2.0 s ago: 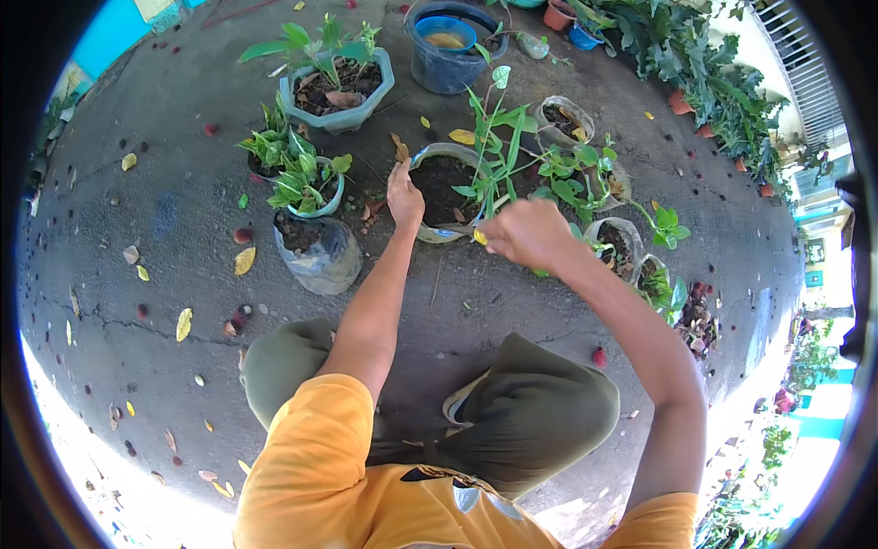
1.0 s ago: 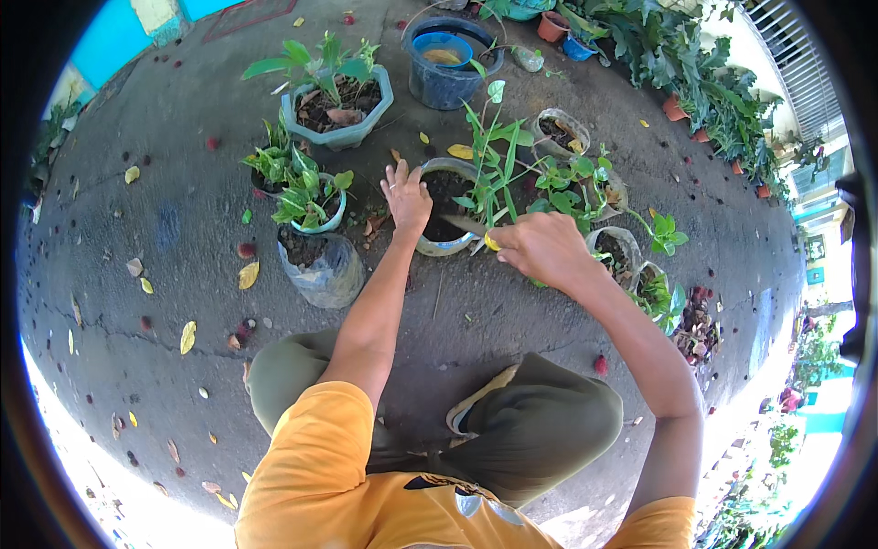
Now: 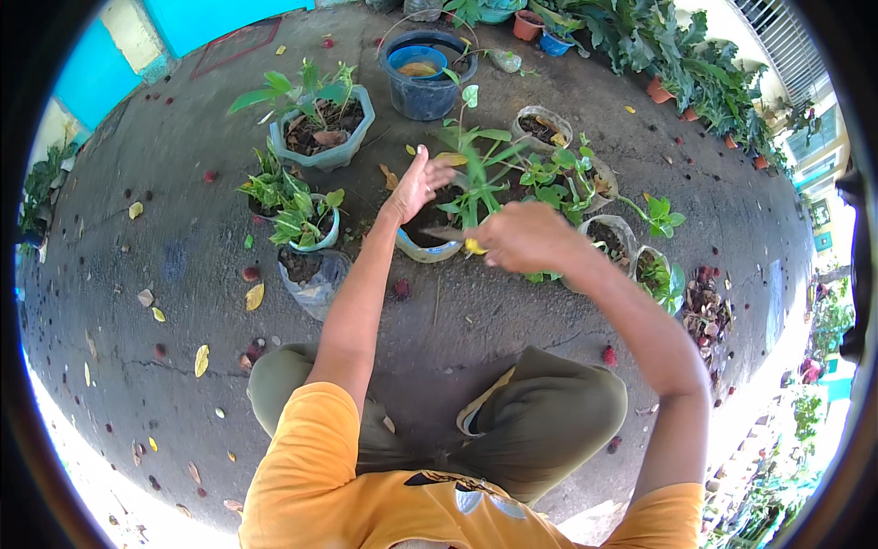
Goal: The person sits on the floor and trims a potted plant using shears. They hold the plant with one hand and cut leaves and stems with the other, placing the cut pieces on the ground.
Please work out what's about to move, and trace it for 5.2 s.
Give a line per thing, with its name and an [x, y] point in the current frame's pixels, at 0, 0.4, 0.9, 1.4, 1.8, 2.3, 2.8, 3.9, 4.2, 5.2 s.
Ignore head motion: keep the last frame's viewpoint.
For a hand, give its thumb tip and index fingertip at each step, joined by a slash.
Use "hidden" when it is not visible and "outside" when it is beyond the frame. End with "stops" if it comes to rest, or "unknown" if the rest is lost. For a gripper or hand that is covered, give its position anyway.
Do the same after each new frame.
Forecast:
knife with yellow-banded handle: [468, 243] [440, 245] [465, 231] [461, 245] [446, 234] [447, 231] [456, 215] [438, 226] [466, 240] [524, 277]
left hand: [418, 148]/[451, 164] [391, 210]/[387, 202] [393, 225]/[388, 221] [401, 209]/[375, 211] [400, 201]/[389, 191] [398, 198]/[388, 189] [397, 199]/[391, 194] [397, 198]/[387, 193] [402, 202]/[385, 197] [474, 237]/[462, 227]
right hand: [498, 262]/[487, 250] [452, 255]/[451, 244] [481, 241]/[479, 225] [481, 251]/[476, 238] [457, 243]/[456, 232] [456, 234]/[458, 221] [470, 227]/[471, 213] [451, 249]/[446, 231] [488, 263]/[490, 249] [517, 301]/[533, 304]

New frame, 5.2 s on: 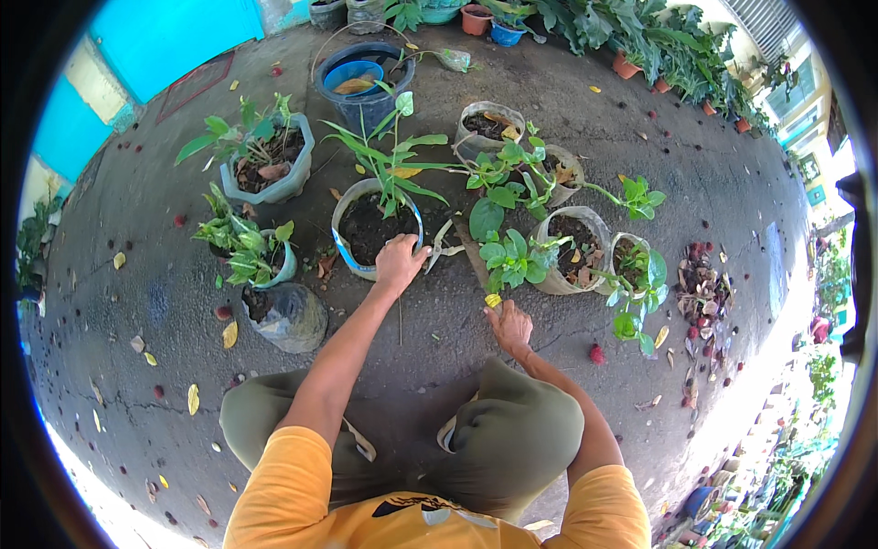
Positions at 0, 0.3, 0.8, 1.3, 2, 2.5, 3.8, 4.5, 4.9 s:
knife with yellow-banded handle: [487, 285] hidden hidden hidden [504, 300] stops
white-handled pruning shears: [439, 247] [439, 247] [443, 250] [458, 276] [369, 239] [414, 226] [374, 265] [371, 271] [387, 270]
left hand: [427, 251]/[415, 242] [422, 246]/[415, 240] [424, 248]/[418, 242] [416, 259]/[407, 248] [380, 213]/[375, 212] [409, 218]/[409, 219] [394, 256]/[395, 257] [398, 259]/[397, 257] [399, 265]/[400, 260]
right hand: [486, 311]/[505, 311] [487, 302]/[499, 287] [468, 272]/[466, 264] [468, 287]/[466, 284] [365, 269]/[404, 238] [455, 242]/[460, 204] [411, 233]/[412, 223] [409, 238]/[412, 233] [424, 239]/[423, 230]

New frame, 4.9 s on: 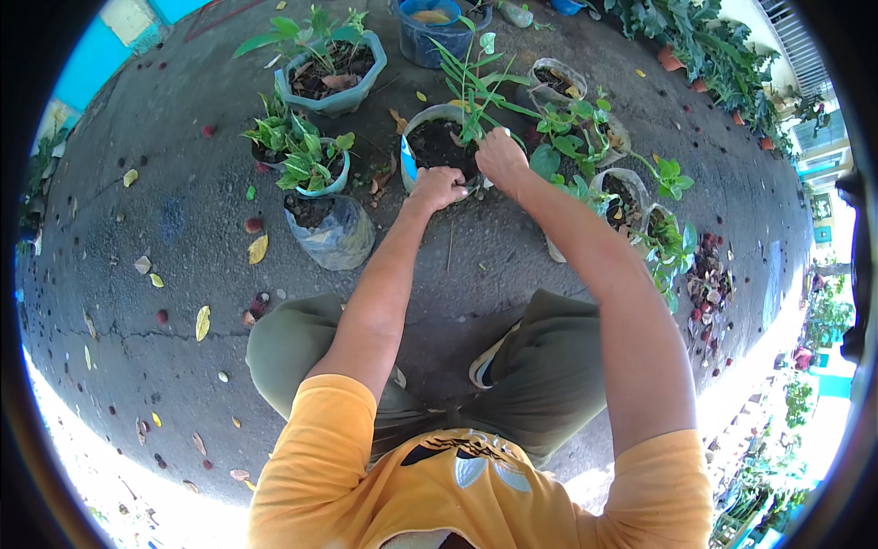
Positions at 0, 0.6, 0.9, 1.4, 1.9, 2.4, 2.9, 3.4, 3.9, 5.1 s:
white-handled pruning shears: [477, 184] [472, 184] [477, 191] [475, 182] [479, 183] [476, 187] [474, 210] [482, 231] [447, 230] [446, 230]
right hand: [493, 168]/[492, 160] [495, 208]/[497, 184] [501, 208]/[504, 188] [491, 187]/[488, 173] [509, 189]/[498, 171] [502, 204]/[497, 177] [477, 243]/[500, 218] [466, 236]/[460, 240] [437, 242]/[424, 233] [438, 243]/[421, 231]

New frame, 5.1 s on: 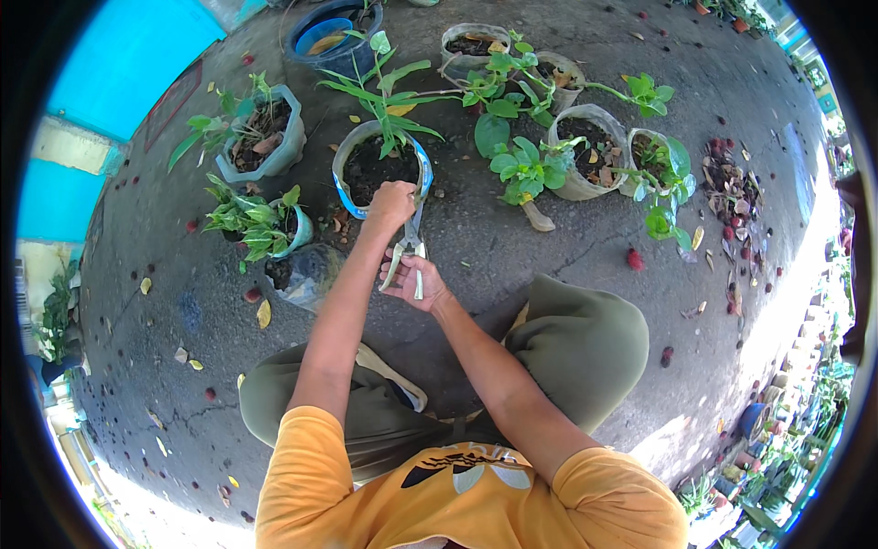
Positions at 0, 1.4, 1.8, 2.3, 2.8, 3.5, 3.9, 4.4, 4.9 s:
white-handled pruning shears: [410, 243] [402, 235] [389, 228] [402, 231] [398, 223] [410, 211] [414, 214] [422, 237] [443, 230]
left hand: [409, 195]/[412, 188] [407, 184]/[402, 187] [405, 182]/[398, 185] [407, 188]/[399, 190] [407, 185]/[400, 187] [408, 187]/[400, 188] [419, 182]/[403, 192] [430, 186]/[434, 155] [423, 184]/[413, 178]
right hand: [405, 260]/[388, 252] [399, 238]/[379, 243] [393, 215]/[371, 224] [396, 226]/[383, 243] [413, 218]/[377, 228] [423, 207]/[394, 228] [422, 208]/[396, 230] [432, 240]/[403, 254] [461, 229]/[418, 242]

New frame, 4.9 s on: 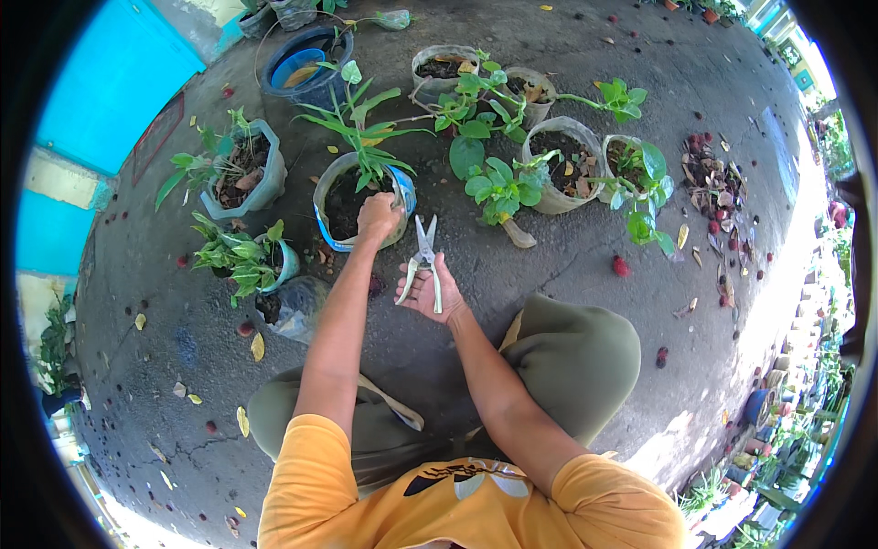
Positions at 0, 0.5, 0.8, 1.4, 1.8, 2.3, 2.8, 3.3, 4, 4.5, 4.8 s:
white and blue plastic pot with long-leaved plant: [364, 200] [349, 217] [350, 216] [360, 211] stops
white-handled pruning shears: [425, 255] [383, 294] [376, 292] [388, 279] [386, 283] [384, 284] [383, 280] [379, 281] [381, 286] [373, 282] [369, 280]
left hand: [402, 211]/[392, 205] [357, 258]/[353, 252] [362, 246]/[358, 241] [380, 231]/[375, 234] [381, 231]/[376, 232] [376, 249]/[374, 238] [375, 246]/[373, 239] [378, 243]/[370, 237] [373, 240]/[374, 235] stops
right hand: [443, 253]/[401, 269] [394, 286]/[371, 312] [389, 286]/[358, 310] [402, 276]/[366, 294] [401, 280]/[365, 296] [398, 282]/[363, 298] [396, 282]/[361, 298] [395, 282]/[357, 297] [400, 284]/[360, 299] [391, 277]/[352, 289] [382, 275]/[348, 288]

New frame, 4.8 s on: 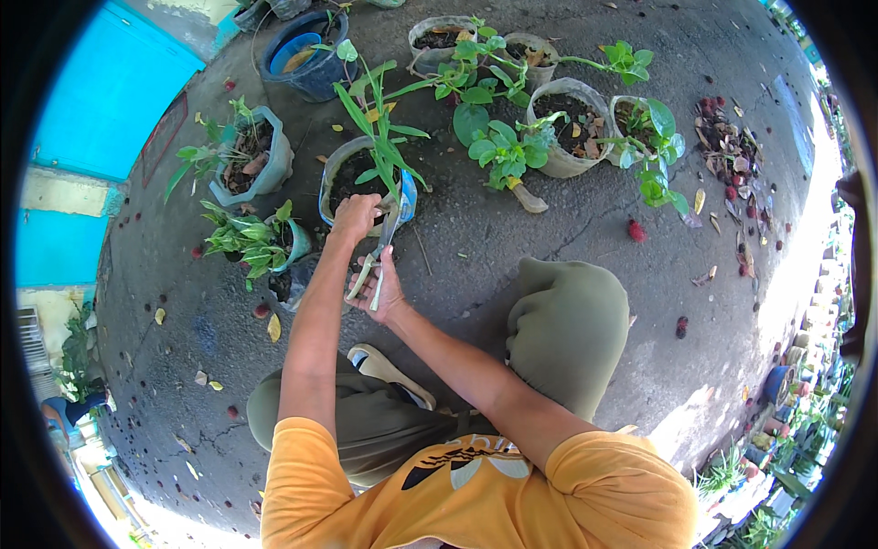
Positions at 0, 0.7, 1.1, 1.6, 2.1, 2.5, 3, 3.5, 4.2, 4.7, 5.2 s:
white-handled pruning shears: [379, 253] [378, 242] [387, 238] [392, 233] [389, 240] [384, 260] [405, 265] [417, 261] [417, 253] [405, 247] [427, 249]
left hand: [377, 211]/[375, 208] [383, 219]/[377, 213] [386, 224]/[379, 218] [395, 208]/[386, 206] [391, 216]/[379, 215] [390, 244]/[377, 230] [396, 216]/[393, 210] [386, 227]/[388, 209] [386, 220]/[384, 215] [395, 204]/[399, 190] [423, 213]/[402, 173]
right hand: [391, 246]/[358, 261] [392, 233]/[365, 251] [393, 236]/[374, 261] [404, 229]/[377, 254] [404, 232]/[376, 259] [400, 250]/[364, 278] [414, 257]/[397, 292] [420, 267]/[401, 287] [414, 255]/[397, 270] [411, 245]/[385, 262] [437, 241]/[406, 255]

